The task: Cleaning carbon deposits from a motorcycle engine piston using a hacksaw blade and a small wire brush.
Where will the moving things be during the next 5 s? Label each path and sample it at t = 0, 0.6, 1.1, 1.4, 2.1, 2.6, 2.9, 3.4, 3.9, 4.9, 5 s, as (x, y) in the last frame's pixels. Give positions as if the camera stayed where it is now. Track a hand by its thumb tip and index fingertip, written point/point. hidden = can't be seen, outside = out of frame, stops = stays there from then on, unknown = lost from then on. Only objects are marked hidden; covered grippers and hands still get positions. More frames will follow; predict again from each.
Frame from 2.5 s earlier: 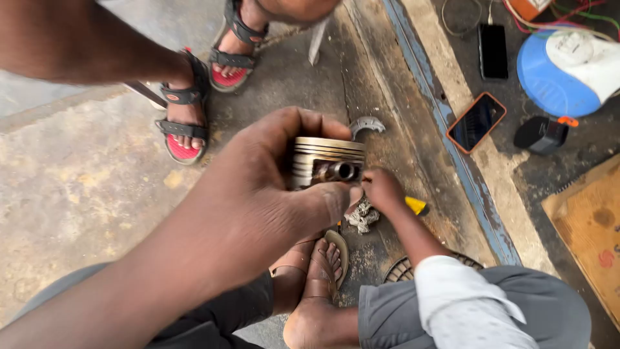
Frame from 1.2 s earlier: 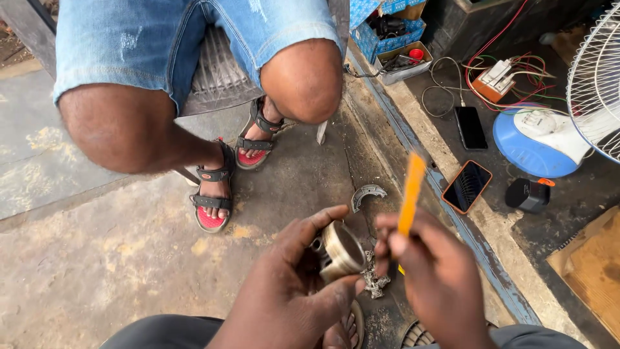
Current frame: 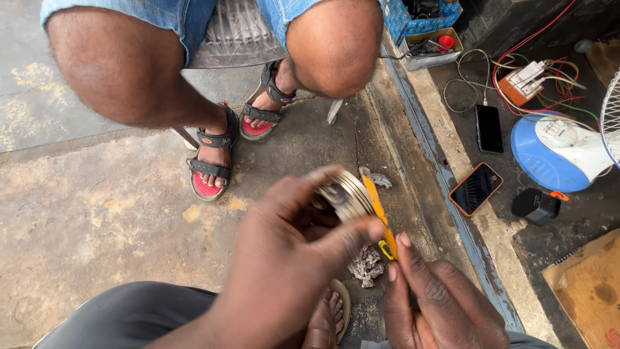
metal engine piston: (347, 199) (345, 195) (368, 216) (367, 213) (369, 219) (331, 178) (341, 186) (364, 219) (376, 228) (366, 233) (367, 225)
orange hacksaw blade: (382, 218) (381, 223) (470, 213) (490, 244) (399, 208) (372, 208) (373, 199) (386, 201) (394, 202) (386, 212) (390, 207)
left hand: (371, 235)/(349, 181) (367, 232)/(357, 177) (389, 258)/(372, 196) (388, 253)/(369, 193) (396, 257)/(372, 202) (356, 202)/(345, 188) (368, 209)/(361, 202) (369, 271)/(360, 197) (382, 264)/(376, 202) (378, 269)/(361, 209) (381, 265)/(362, 209)
right hand: (394, 273)/(405, 234) (396, 271)/(407, 236) (456, 255)/(415, 238) (418, 258)/(409, 226) (410, 254)/(423, 213) (385, 248)/(399, 226) (389, 253)/(400, 231) (398, 251)/(411, 227) (404, 262)/(416, 224) (390, 293)/(403, 252) (396, 275)/(407, 243)

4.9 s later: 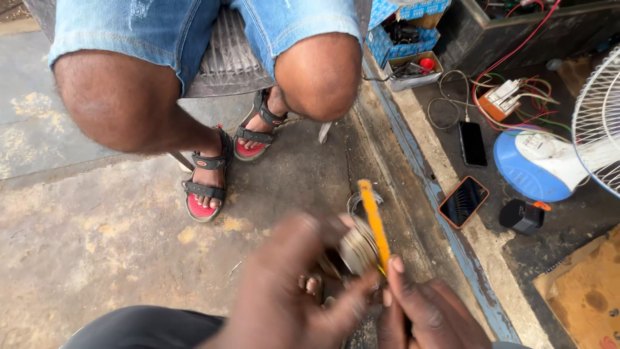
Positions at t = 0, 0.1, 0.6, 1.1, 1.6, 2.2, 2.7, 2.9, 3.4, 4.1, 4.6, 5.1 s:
metal engine piston: (356, 248) (357, 240) (354, 258) (319, 211) (326, 220) (345, 239) (330, 220) (323, 215) (344, 237) (354, 250) (338, 232) (311, 203)
orange hacksaw blade: (376, 228) (379, 223) (384, 217) (365, 226) (370, 224) (375, 216) (366, 225) (365, 222) (372, 221) (380, 214) (364, 220) (346, 222)
left hand: (368, 282)/(350, 225) (370, 278)/(351, 225) (371, 294)/(343, 236) (340, 239)/(317, 181) (346, 250)/(326, 192) (351, 280)/(347, 209) (336, 257)/(321, 190) (337, 253)/(317, 182) (355, 277)/(334, 210) (362, 290)/(352, 218) (345, 266)/(335, 218) (330, 234)/(296, 194)
right hand: (382, 307)/(392, 266) (387, 289)/(395, 257) (388, 283)/(398, 243) (372, 288)/(383, 255) (375, 285)/(378, 256) (381, 278)/(391, 239) (374, 283)/(381, 254) (372, 291)/(378, 261) (379, 279)/(384, 247) (386, 268)/(397, 234) (369, 272)/(374, 249) (360, 281)/(367, 250)

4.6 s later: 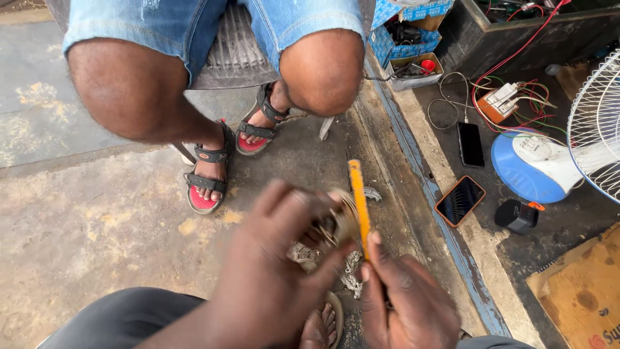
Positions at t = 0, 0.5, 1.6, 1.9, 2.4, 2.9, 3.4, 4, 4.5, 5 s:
metal engine piston: (336, 219) (311, 190) (349, 234) (347, 230) (330, 216) (311, 187) (343, 220) (339, 220) (345, 232) (318, 202)
orange hacksaw blade: (361, 209) (344, 211) (376, 207) (378, 208) (362, 211) (349, 219) (374, 207) (369, 206) (376, 216) (354, 222)
left hand: (343, 252)/(334, 205) (328, 221)/(297, 182) (363, 274)/(346, 207) (352, 268)/(348, 198) (348, 254)/(322, 195) (332, 222)/(302, 169) (357, 262)/(333, 203) (353, 261)/(329, 202) (341, 268)/(349, 195) (339, 243)/(315, 181)
right hand: (365, 260)/(372, 237) (356, 270)/(364, 238) (380, 261)/(388, 230) (377, 268)/(387, 236) (364, 278)/(367, 255) (350, 278)/(359, 248) (371, 266)/(374, 241) (363, 268)/(371, 241) (366, 282)/(381, 244) (358, 279)/(365, 250)

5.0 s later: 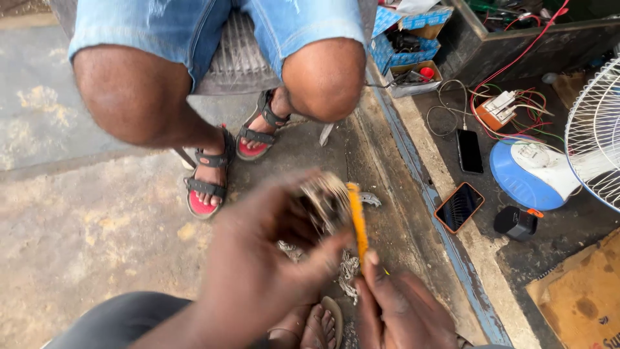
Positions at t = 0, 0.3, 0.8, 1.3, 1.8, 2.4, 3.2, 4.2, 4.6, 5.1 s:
metal engine piston: (325, 202) (323, 198) (335, 209) (343, 215) (321, 198) (317, 192) (335, 210) (346, 225) (340, 217) (337, 209)
orange hacksaw blade: (358, 223) (357, 225) (366, 220) (373, 212) (356, 225) (348, 227) (360, 209) (372, 207) (365, 210) (358, 206)
left hand: (346, 243)/(323, 180) (346, 239)/(323, 180) (352, 244)/(334, 181) (353, 251)/(337, 187) (343, 235)/(321, 182) (336, 223)/(310, 185) (337, 243)/(341, 195) (360, 250)/(355, 202) (349, 250)/(339, 172) (349, 237)/(341, 197)
right hand: (361, 280)/(370, 252) (360, 282)/(356, 272) (360, 278)/(375, 240) (361, 276)/(369, 238) (352, 280)/(361, 252) (342, 279)/(352, 261) (356, 285)/(362, 260) (367, 263)/(375, 235) (361, 268)/(372, 243) (358, 264)/(368, 235)

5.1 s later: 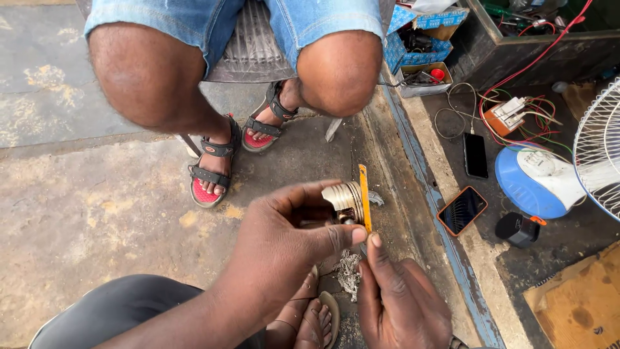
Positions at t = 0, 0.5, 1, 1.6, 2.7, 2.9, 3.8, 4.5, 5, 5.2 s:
metal engine piston: (344, 205) (336, 196) (331, 179) (346, 212) (345, 212) (348, 209) (336, 192) (350, 213) (320, 192) (343, 208)
orange hacksaw blade: (365, 203) (364, 205) (356, 204) (371, 204) (362, 201) (367, 201) (366, 207) (378, 207) (346, 212) (365, 202)
left hand: (357, 233)/(348, 193) (354, 231)/(326, 183) (337, 206)/(329, 164) (355, 244)/(345, 195) (357, 237)/(357, 194) (356, 231)/(351, 186) (350, 227)/(339, 172) (348, 250)/(344, 193) (325, 197)/(324, 181) (356, 238)/(344, 194)
right hand: (363, 261)/(375, 232) (365, 272)/(374, 246) (357, 263)/(366, 232) (370, 260)/(375, 233) (366, 261)/(370, 230) (367, 261)/(374, 231) (361, 274)/(368, 251) (371, 268)/(392, 228) (352, 275)/(364, 243) (367, 268)/(377, 240)

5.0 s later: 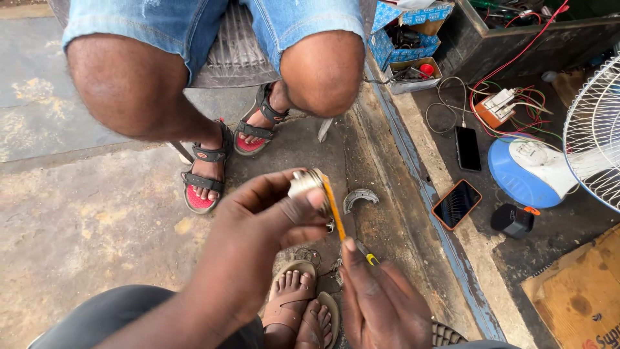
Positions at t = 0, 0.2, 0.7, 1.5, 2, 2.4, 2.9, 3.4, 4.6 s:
metal engine piston: (308, 191) (331, 206) (319, 195) (288, 172) (341, 220) (353, 226) (354, 235) (341, 224) (345, 222)
orange hacksaw blade: (335, 210) (354, 199) (343, 210) (332, 221) (383, 219) (395, 225) (427, 242) (373, 229) (361, 223)
left hand: (313, 195)/(313, 180) (344, 236)/(333, 192) (330, 224)/(318, 179) (267, 154)/(287, 145) (321, 195)/(347, 196) (331, 205)/(350, 203) (339, 211)/(356, 211) (337, 209)/(349, 197) (334, 206)/(352, 194)
right hand: (344, 273)/(353, 240) (359, 265)/(366, 237) (347, 272)/(355, 243) (342, 265)/(349, 234) (381, 277)/(397, 234) (406, 288)/(404, 232) (450, 304)/(416, 244) (383, 263)/(397, 234) (382, 262)/(386, 245)

